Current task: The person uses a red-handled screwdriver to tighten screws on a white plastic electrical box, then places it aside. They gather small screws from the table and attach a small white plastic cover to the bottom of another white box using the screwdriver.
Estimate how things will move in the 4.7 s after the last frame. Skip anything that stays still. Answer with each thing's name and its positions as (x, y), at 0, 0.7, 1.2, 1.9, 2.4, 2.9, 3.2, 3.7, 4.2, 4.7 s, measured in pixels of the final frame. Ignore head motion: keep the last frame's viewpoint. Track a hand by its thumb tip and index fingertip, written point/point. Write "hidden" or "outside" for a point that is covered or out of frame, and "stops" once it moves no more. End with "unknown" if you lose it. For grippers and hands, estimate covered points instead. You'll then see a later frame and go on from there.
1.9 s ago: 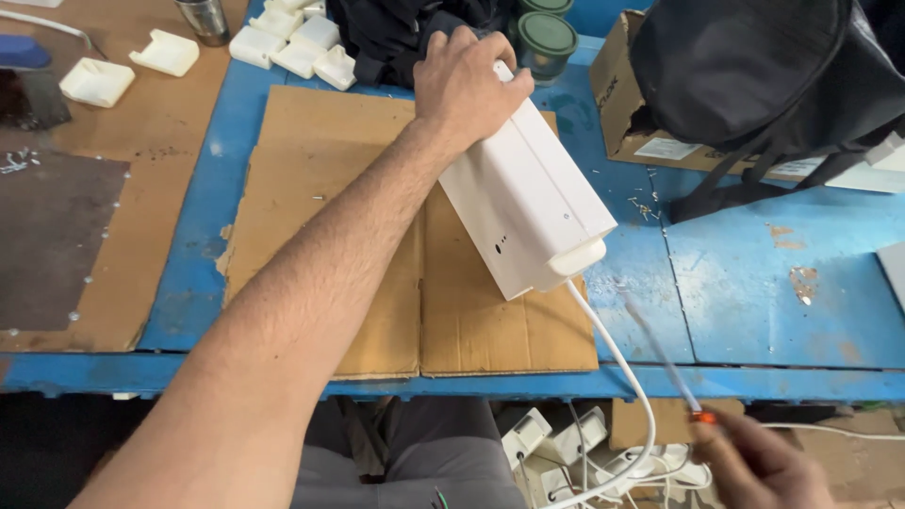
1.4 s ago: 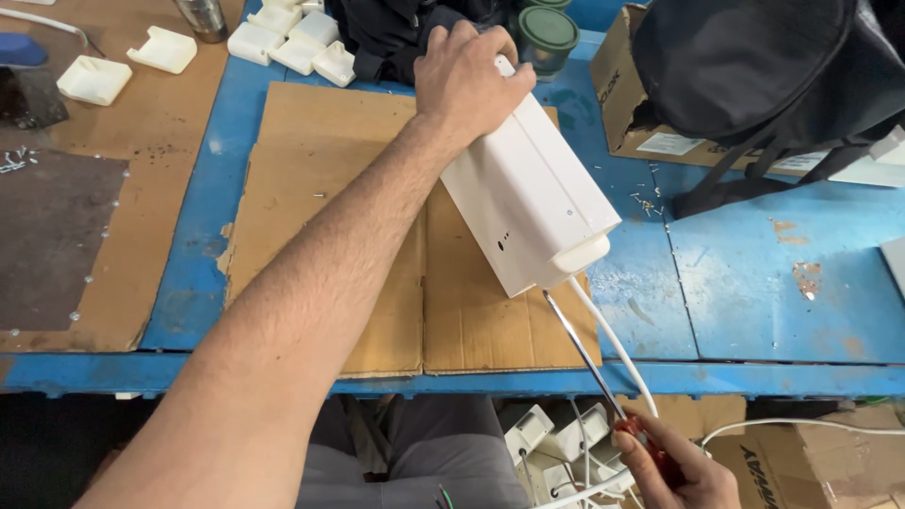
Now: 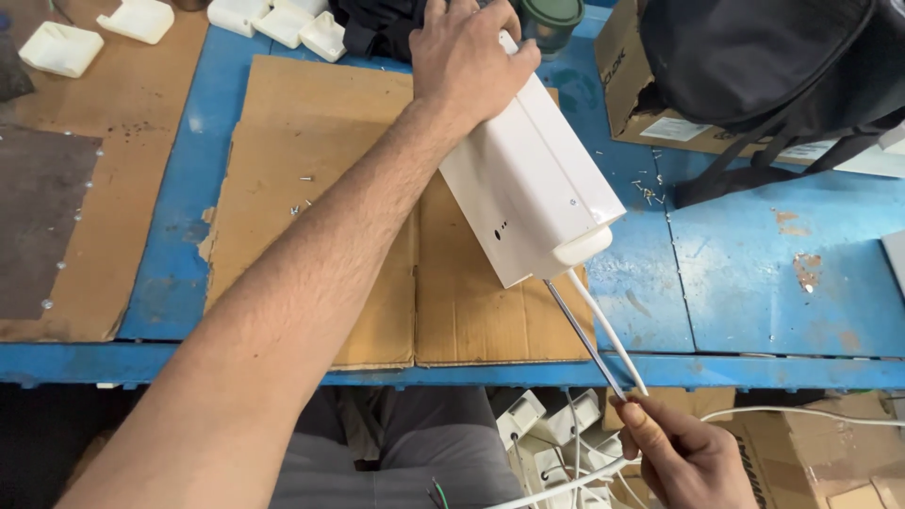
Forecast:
red-handled screwdriver: (612, 385) (683, 349) (663, 305) stops
white electrical box with cable: (530, 173) (532, 164) (529, 165) (526, 164) (521, 146) (523, 136) (553, 170) (759, 307) (836, 292) (890, 326)
left hand: (526, 47)/(505, 42) (540, 36)/(521, 28) (533, 37)/(513, 27) (523, 38)/(505, 30) (502, 24)/outside (416, 77)/(383, 64) (475, 191)/(485, 192) (742, 281)/(697, 246) (820, 296)/(772, 278) (686, 278)/(670, 256)
right hand: (635, 406)/(623, 407) (683, 373)/(700, 357) (619, 251)/(599, 265) (593, 232)/(557, 268) (564, 246)/(614, 221) (519, 227)/(587, 202) (648, 218)/(639, 208) (696, 459)/(844, 397) (827, 395)/outside (858, 347)/outside

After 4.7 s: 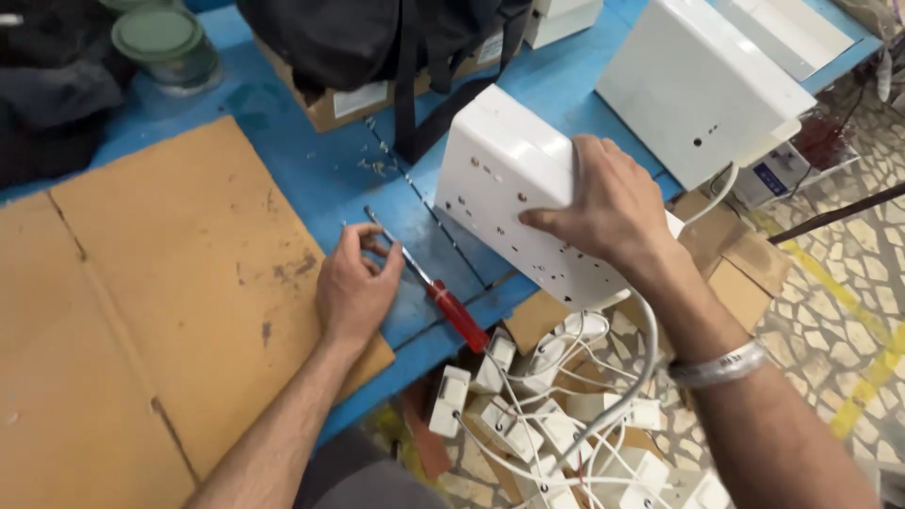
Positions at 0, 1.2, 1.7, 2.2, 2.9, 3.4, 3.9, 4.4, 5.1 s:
white electrical box with cable: (537, 198) (649, 106) (655, 88) hidden hidden hidden hidden hidden hidden
left hand: (398, 249)/(377, 238) (403, 249)/(375, 227) (401, 244)/(377, 224) (246, 256)/(236, 240) (42, 429)/(36, 420) (25, 460)/(32, 451) (22, 459)/(26, 449) (30, 448)/(34, 442) outside
right hand: (527, 228)/(575, 167) (644, 105)/(694, 83) (590, 123)/(630, 65) (223, 310)/(232, 271) (124, 351)/(139, 332) (196, 303)/(220, 296) (171, 325)/(189, 318) (140, 344)/(163, 327) (117, 348)/(142, 335)

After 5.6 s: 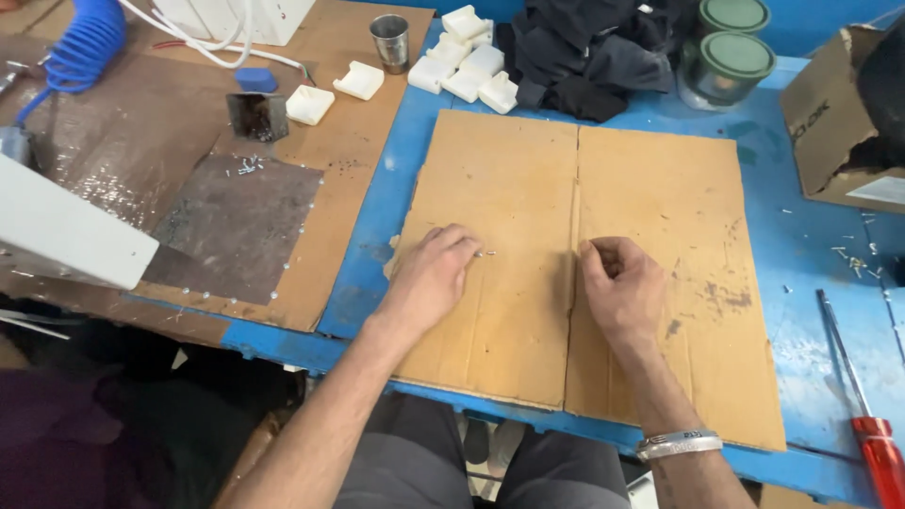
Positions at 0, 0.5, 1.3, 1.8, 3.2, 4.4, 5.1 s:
left hand: (460, 263)/(476, 247) (467, 276)/(479, 256) (473, 267)/(475, 266) (542, 248)/(553, 239) (441, 265)/(454, 259) (441, 263)/(449, 262) (525, 242)/(540, 231)
right hand: (586, 244)/(595, 246) (572, 214)/(513, 208) (596, 218)/(525, 204) (595, 225)/(524, 201) (604, 225)/(527, 201) (601, 229)/(529, 206) (593, 229)/(530, 208)

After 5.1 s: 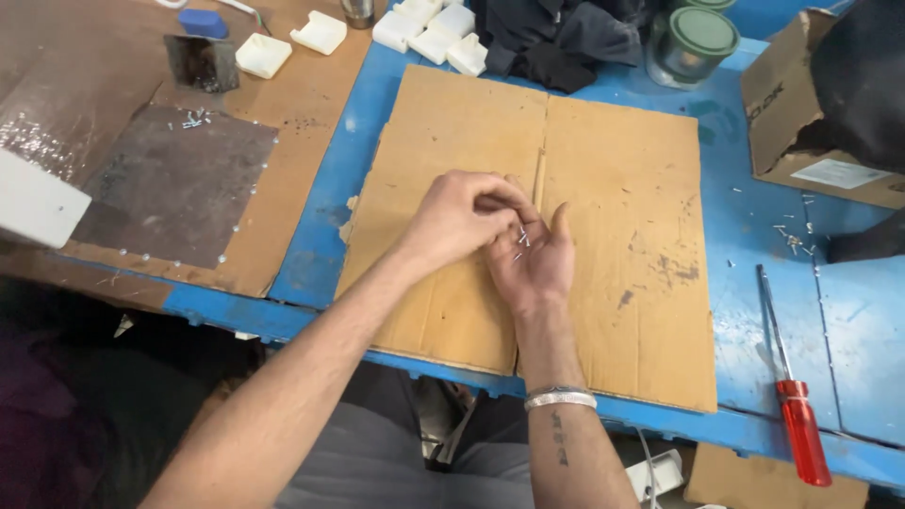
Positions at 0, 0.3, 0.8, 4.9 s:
left hand: (502, 215)/(517, 204) (432, 230)/(442, 220) (389, 261)/(398, 248) outside

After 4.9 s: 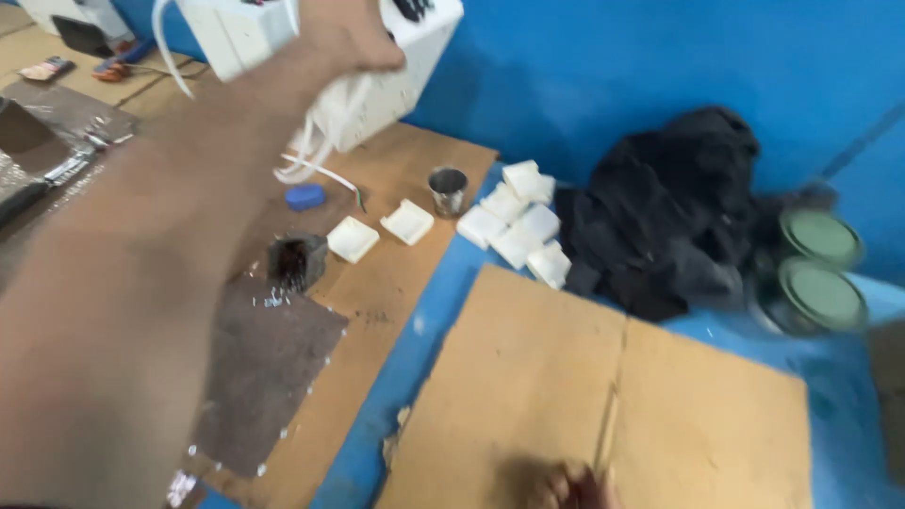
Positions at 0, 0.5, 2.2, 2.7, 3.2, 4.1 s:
white electrical box with cable: (379, 64) hidden outside outside (711, 506) outside
left hand: (390, 56)/(379, 25) outside unknown

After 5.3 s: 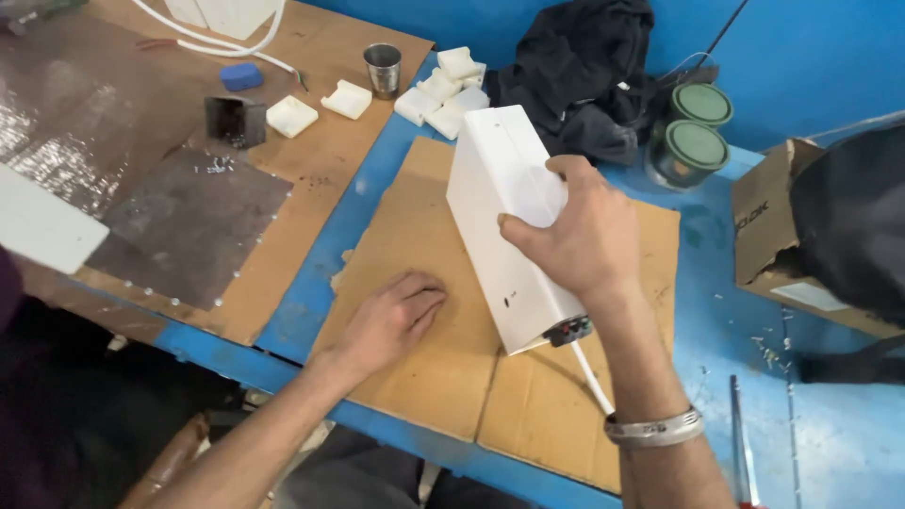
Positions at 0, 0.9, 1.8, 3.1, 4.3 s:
red-handled screwdriver: (744, 488) (744, 488) (744, 488) (623, 385) (580, 352)
white electrical box with cable: (515, 229) (524, 212) (532, 216) stops
small white plastic cover: (291, 116) (291, 116) (291, 116) (291, 116) (387, 152)
left hand: (434, 311)/(444, 295) (435, 282)/(430, 279) (461, 368)/(463, 358) (491, 364)/(489, 366) (387, 183)/(388, 164)
right hand: (505, 220)/(553, 164) (517, 180)/(559, 159) (614, 448)/(634, 433) (599, 415)/(597, 400) (570, 376)/(596, 366)

